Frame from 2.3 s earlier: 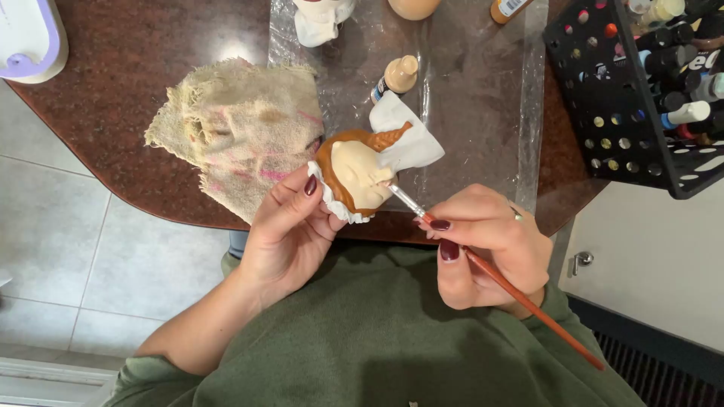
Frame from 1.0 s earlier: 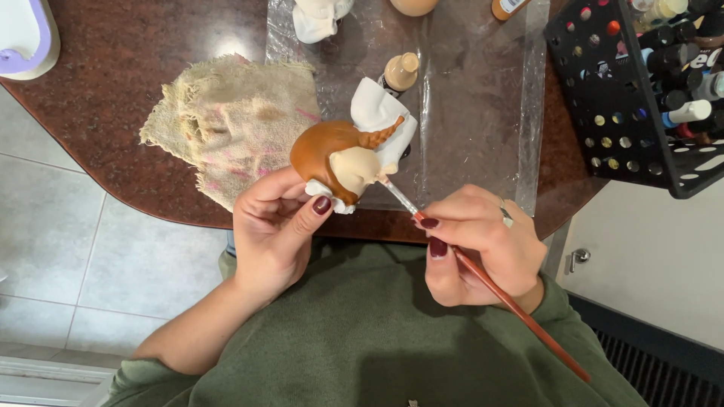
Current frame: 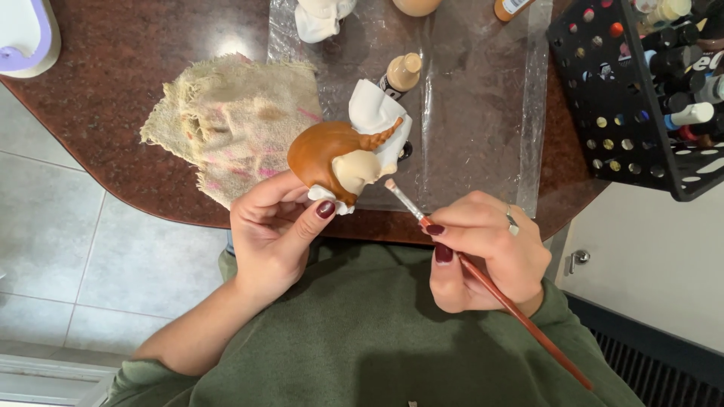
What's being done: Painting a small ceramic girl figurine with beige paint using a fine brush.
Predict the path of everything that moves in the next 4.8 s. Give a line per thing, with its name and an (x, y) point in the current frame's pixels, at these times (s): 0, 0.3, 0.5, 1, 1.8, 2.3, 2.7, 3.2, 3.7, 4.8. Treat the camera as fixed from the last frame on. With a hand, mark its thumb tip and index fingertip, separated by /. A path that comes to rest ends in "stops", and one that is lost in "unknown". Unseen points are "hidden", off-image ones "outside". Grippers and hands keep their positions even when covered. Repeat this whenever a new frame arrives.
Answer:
ceramic girl figurine with brown braid: (351, 148) (349, 148) (346, 147) (352, 151) (436, 101) (460, 84) (454, 79) (461, 102) (416, 103) (346, 82)
orange-handled paintbrush: (488, 284) (473, 275) (472, 282) (554, 198) (533, 161) (540, 163) (530, 170) (575, 158) (614, 38) (484, 108)
left hand: (328, 210)/(324, 176) (328, 210)/(323, 175) (327, 210)/(323, 175) (292, 166)/(315, 149) (389, 93)/(395, 101) (419, 163)/(440, 32) (441, 146)/(445, 26) (391, 113)/(421, 93) (331, 129)/(359, 109) (295, 138)/(328, 98)
right hand: (437, 236)/(447, 227) (425, 234)/(433, 218) (427, 235)/(433, 226) (524, 196)/(527, 165) (443, 169)/(527, 91) (467, 164)/(552, 84) (451, 167)/(533, 92) (507, 167)/(561, 85) (618, 80)/(621, 15) (432, 112)/(418, 123)

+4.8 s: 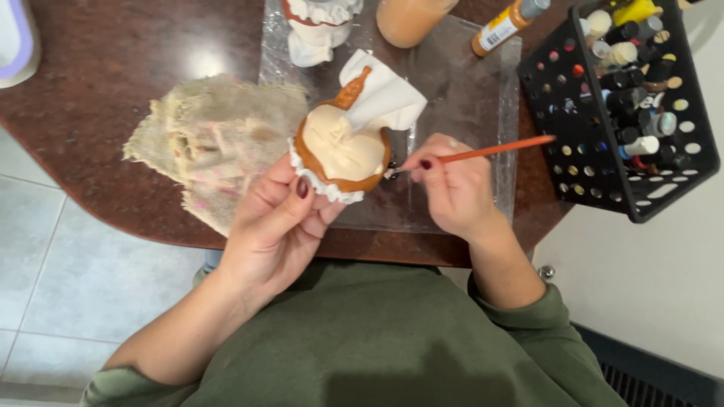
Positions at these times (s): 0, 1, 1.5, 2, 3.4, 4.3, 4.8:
ceramic girl figurine with brown braid: (353, 132) (363, 190) (363, 202) (359, 198) (325, 164) (338, 164) (339, 160)
orange-handled paintbrush: (471, 155) (557, 296) (559, 302) (552, 302) (476, 209) (516, 182) (545, 274)
left hand: (305, 182)/(334, 144) (316, 263)/(322, 215) (317, 275)/(320, 224) (316, 270)/(319, 220) (284, 243)/(284, 181) (296, 236)/(304, 187) (300, 232)/(304, 188)
right hand: (425, 156)/(411, 165) (493, 271)/(502, 256) (478, 265)/(488, 253) (466, 266)/(476, 252) (433, 198)/(424, 190) (470, 188)/(464, 182) (506, 255)/(508, 235)

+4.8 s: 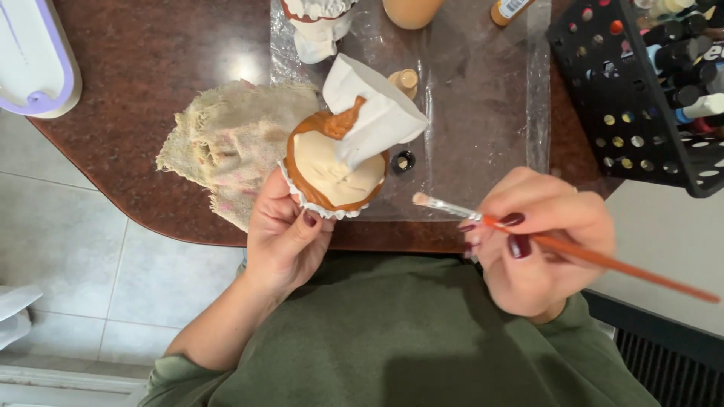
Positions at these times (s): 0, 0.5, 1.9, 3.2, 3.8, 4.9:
ceramic girl figurine with brown braid: (347, 140) (354, 150) (355, 150) (358, 152) (355, 145) (342, 122)
orange-handled paintbrush: (566, 249) (520, 260) (526, 260) (530, 260) (496, 272) (451, 226)
left hand: (313, 215)/(316, 171) (317, 228)/(320, 172) (323, 227)/(321, 175) (321, 228)/(323, 183) (322, 227)/(323, 180) (314, 198)/(313, 154)
right hand: (519, 229)/(522, 207) (459, 219)/(469, 206) (451, 216)/(463, 203) (459, 238)/(468, 218) (434, 219)/(453, 206) (427, 203)/(430, 176)

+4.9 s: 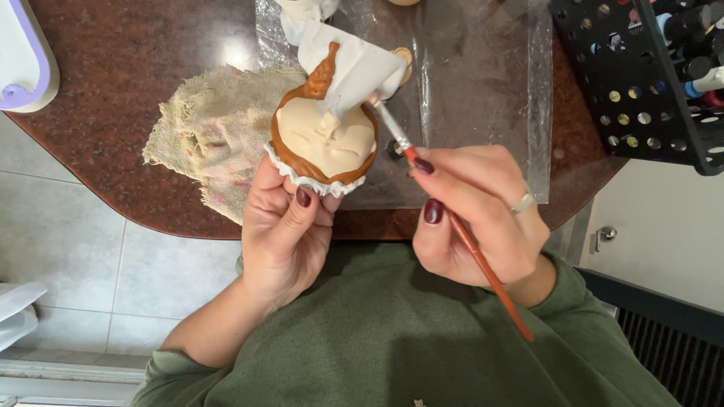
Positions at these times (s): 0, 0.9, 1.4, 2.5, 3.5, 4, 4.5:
ceramic girl figurine with brown braid: (334, 110) (333, 112) (333, 112) (333, 112) (341, 122) (343, 123) (351, 135)
orange-handled paintbrush: (451, 218) (448, 221) (451, 222) (452, 219) (469, 232) (483, 237) (503, 233)
left hand: (307, 192)/(305, 145) (307, 196)/(302, 140) (307, 196)/(302, 147) (305, 198)/(302, 149) (305, 204)/(308, 155) (307, 205)/(309, 148) (306, 216)/(320, 164)
right hand: (425, 193)/(427, 165) (422, 199)/(428, 168) (421, 198)/(421, 170) (428, 197)/(430, 169) (435, 210)/(435, 184) (442, 213)/(443, 183) (491, 221)/(495, 203)

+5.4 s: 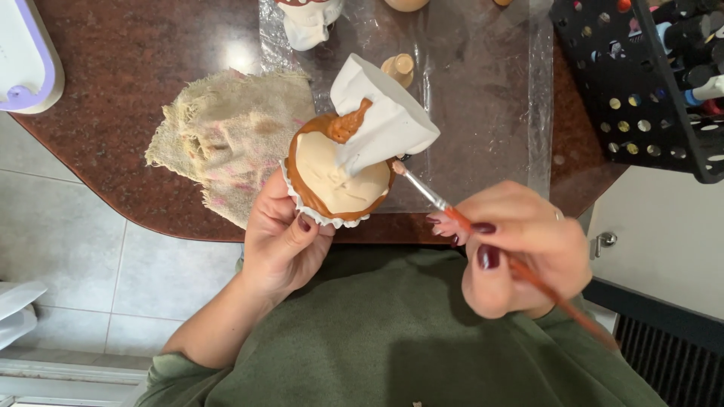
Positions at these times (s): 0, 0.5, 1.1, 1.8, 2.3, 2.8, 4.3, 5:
ceramic girl figurine with brown braid: (353, 142) (366, 164) (373, 167) (368, 157) (366, 152) (364, 151) (362, 161) (358, 156)
orange-handled paintbrush: (506, 257) (533, 259) (557, 287) (496, 304) (496, 304) (500, 288) (451, 212) (447, 228)
left hand: (307, 222)/(322, 158) (314, 231)/(328, 179) (319, 234)/(334, 188) (322, 229)/(330, 177) (321, 223)/(325, 185) (307, 215)/(327, 177) (344, 229)/(340, 192) (342, 225)/(338, 189)
right hand: (499, 229)/(507, 217) (500, 243)/(491, 225) (499, 264)/(497, 246) (457, 278)/(464, 264) (455, 278)/(460, 261) (460, 264)/(470, 247) (364, 189)/(372, 185) (358, 207)/(375, 194)

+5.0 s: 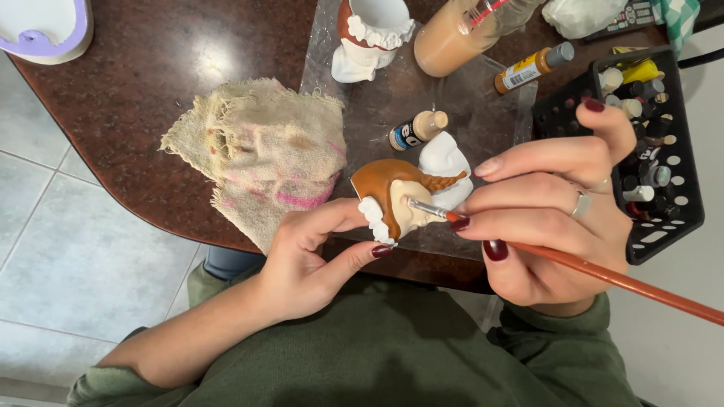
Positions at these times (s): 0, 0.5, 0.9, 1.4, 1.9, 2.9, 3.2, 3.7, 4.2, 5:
orange-handled paintbrush: (563, 258) (582, 236) (577, 254) (561, 291) (549, 302) (532, 305) (516, 300) (498, 299) (493, 301) (510, 307)
right hand: (483, 231)/(475, 224) (522, 215)/(510, 207) (538, 229)/(524, 218) (479, 242)/(466, 236) (469, 248)/(462, 238) (479, 264)/(470, 254) (469, 253)/(458, 242) (460, 249)/(448, 242) (456, 259)/(444, 249) (466, 273)/(459, 261)

